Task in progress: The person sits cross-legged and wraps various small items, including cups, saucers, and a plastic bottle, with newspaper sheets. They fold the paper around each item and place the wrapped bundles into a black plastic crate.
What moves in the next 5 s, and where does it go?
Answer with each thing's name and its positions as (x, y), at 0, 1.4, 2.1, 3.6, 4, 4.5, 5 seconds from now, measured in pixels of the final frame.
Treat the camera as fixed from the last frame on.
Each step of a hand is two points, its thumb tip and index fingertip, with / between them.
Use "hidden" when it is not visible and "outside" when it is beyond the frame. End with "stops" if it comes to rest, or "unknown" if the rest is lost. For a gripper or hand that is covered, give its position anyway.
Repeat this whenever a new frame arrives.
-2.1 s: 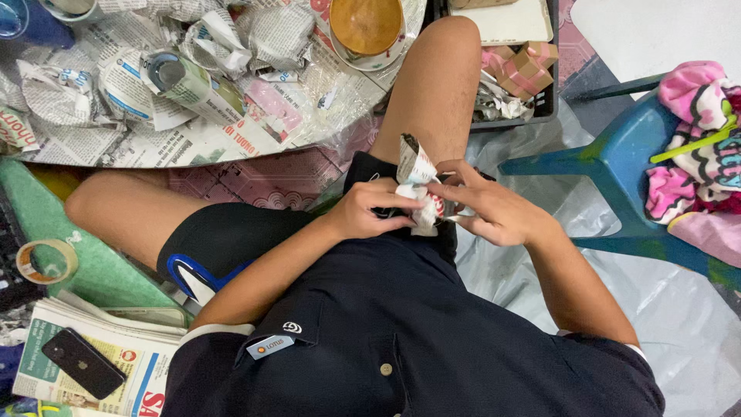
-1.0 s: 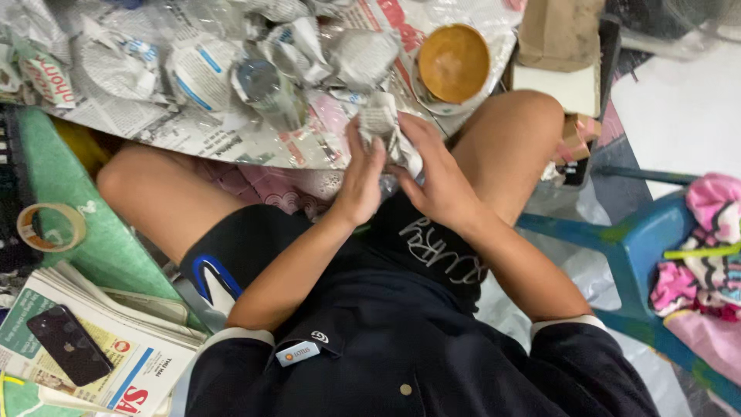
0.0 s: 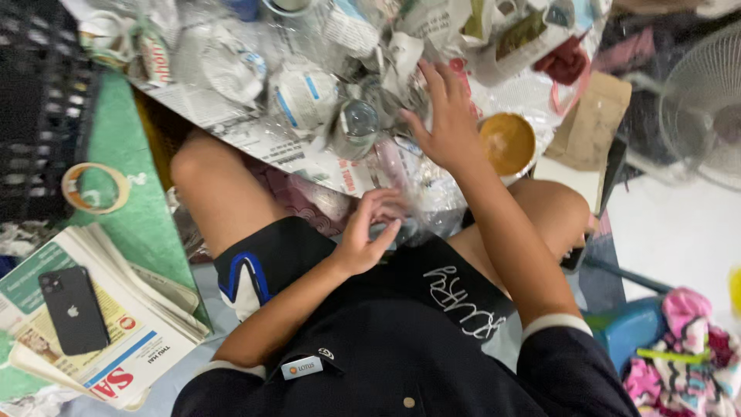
newspaper sheet with red masthead: hidden outside outside (419, 250) (425, 282) (411, 270) (401, 282)
left hand: (399, 224)/(397, 191) outside outside (376, 226)/(378, 218) (417, 312)/(441, 273) (419, 310)/(404, 291) (411, 304)/(381, 290)
right hand: (405, 114)/(426, 62) (171, 319)/(134, 267) (186, 291)/(161, 243) (470, 277)/(463, 281) (448, 280)/(440, 288) (420, 294)/(423, 288) (420, 296)/(416, 293)

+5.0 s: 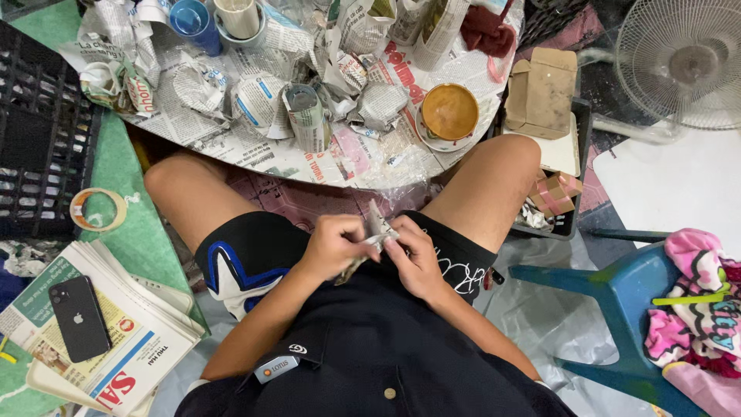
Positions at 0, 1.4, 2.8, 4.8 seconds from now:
newspaper sheet with red masthead: (370, 237) (386, 231) (451, 247) (315, 223)
left hand: (380, 253)/(354, 248) (395, 266)/(387, 247) (389, 212)/(390, 200) (269, 201)/(264, 187)
right hand: (385, 243)/(384, 243) (407, 238)/(407, 254) (543, 249)/(534, 247) unknown

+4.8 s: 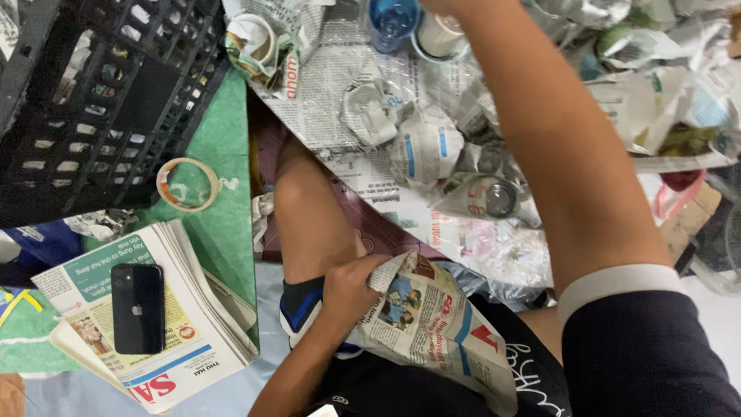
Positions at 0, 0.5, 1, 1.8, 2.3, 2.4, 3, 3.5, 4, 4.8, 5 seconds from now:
newspaper sheet with red masthead: (431, 324) (429, 316) (393, 310) (356, 300) (334, 300) (340, 301) (367, 284) (347, 298) (341, 333) (337, 339) (337, 338)
small tan cup with white interior: hidden hidden (331, 54) (365, 307) (345, 299) (342, 299) (341, 300) hidden hidden hidden hidden
left hand: (386, 273)/(388, 256) (384, 270)/(385, 255) (369, 278)/(372, 253) (307, 293)/(296, 276) (272, 303)/(263, 290) (278, 319)/(274, 303) (353, 329)/(348, 314) (349, 329)/(347, 316) (344, 299)/(353, 281) (338, 297)/(350, 285) (346, 315)/(348, 297)

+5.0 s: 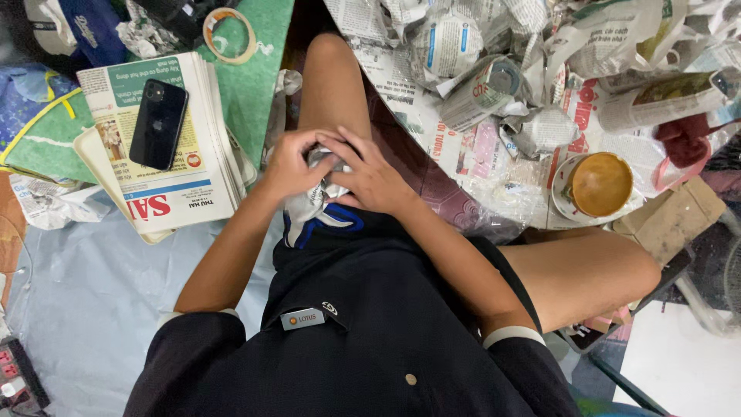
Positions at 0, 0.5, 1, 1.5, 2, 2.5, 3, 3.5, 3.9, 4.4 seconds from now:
newspaper sheet with red masthead: (318, 180) (316, 184) (337, 172) (370, 118) (514, 0) (483, 8) (479, 14) stops
left hand: (332, 155)/(338, 137) (308, 198)/(306, 204) (345, 216)/(338, 178) (362, 145)/(346, 134) (512, 14)/outside (469, 29)/(468, 4) outside outside outside outside
right hand: (334, 201)/(335, 178) (333, 199)/(339, 176) (343, 199)/(338, 166) (382, 173)/(393, 128) (418, 167)/(429, 139) (404, 163)/(413, 139) (342, 183)/(338, 150) (302, 171)/(297, 136) (309, 155)/(305, 127) (345, 165)/(346, 135)

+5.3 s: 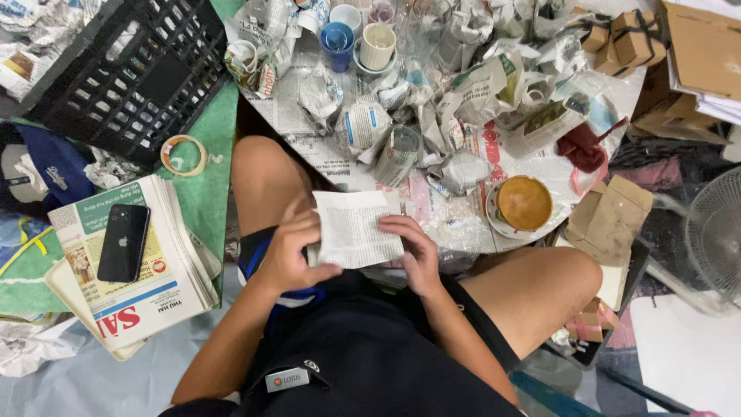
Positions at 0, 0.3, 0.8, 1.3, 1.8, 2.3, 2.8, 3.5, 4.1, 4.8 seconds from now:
newspaper sheet with dense text and blue label: (357, 228) (355, 246) (365, 213) (352, 212) (278, 217) (294, 226) (285, 226) (283, 227) (281, 225) (280, 234)
blue cup: (336, 45) (336, 45) (336, 45) (336, 45) (336, 45) (336, 45) (336, 45) (336, 45) (336, 45) (297, 77)
small clear glass: (336, 38) (336, 38) (336, 38) (336, 38) (336, 38) (336, 38) (341, 34) (371, 39) (355, 71) hidden
left hand: (339, 259)/(330, 232) (334, 212)/(331, 213) (364, 236)/(367, 223) (272, 223)/(264, 197) (298, 219)/(274, 178) (333, 232)/(322, 189) (328, 231)/(323, 197) (328, 229)/(318, 197) (324, 228)/(319, 199) (327, 239)/(296, 200)
right hand: (390, 244)/(384, 224) (405, 232)/(442, 209) (361, 257)/(377, 216) (395, 211)/(386, 211) (342, 197)/(340, 190) (338, 125)/(334, 101) (344, 53)/(341, 29) (366, 34)/(370, 17) (353, 67)/(350, 58) unknown

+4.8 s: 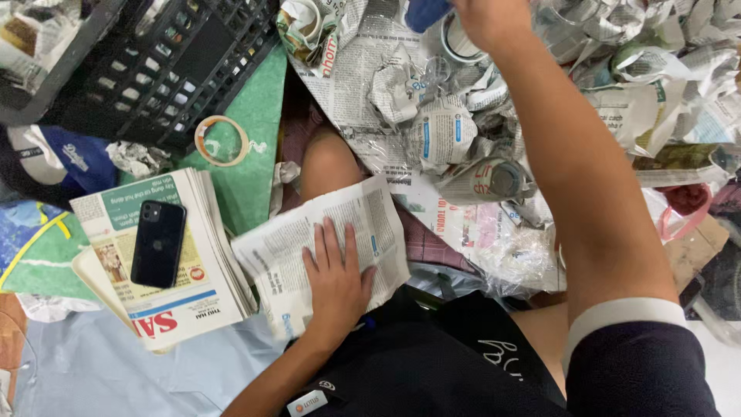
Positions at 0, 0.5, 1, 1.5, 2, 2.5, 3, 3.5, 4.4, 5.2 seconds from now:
newspaper sheet with dense text and blue label: (322, 255) (320, 259) (318, 290) (330, 288) (306, 275) (315, 273) (330, 274) (337, 247) (332, 268) (338, 309)
blue cup: (386, 88) (334, 165) (307, 225) (310, 236) (309, 236) (310, 226) (323, 229) hidden hidden hidden
left hand: (374, 270)/(348, 226) (342, 304)/(340, 290) (296, 247)/(288, 228) (301, 259)/(295, 215) (306, 259)/(299, 207) (310, 254)/(302, 202) (322, 239)/(307, 204) (322, 254)/(315, 213) (329, 293)/(335, 278) (347, 318)/(328, 293)

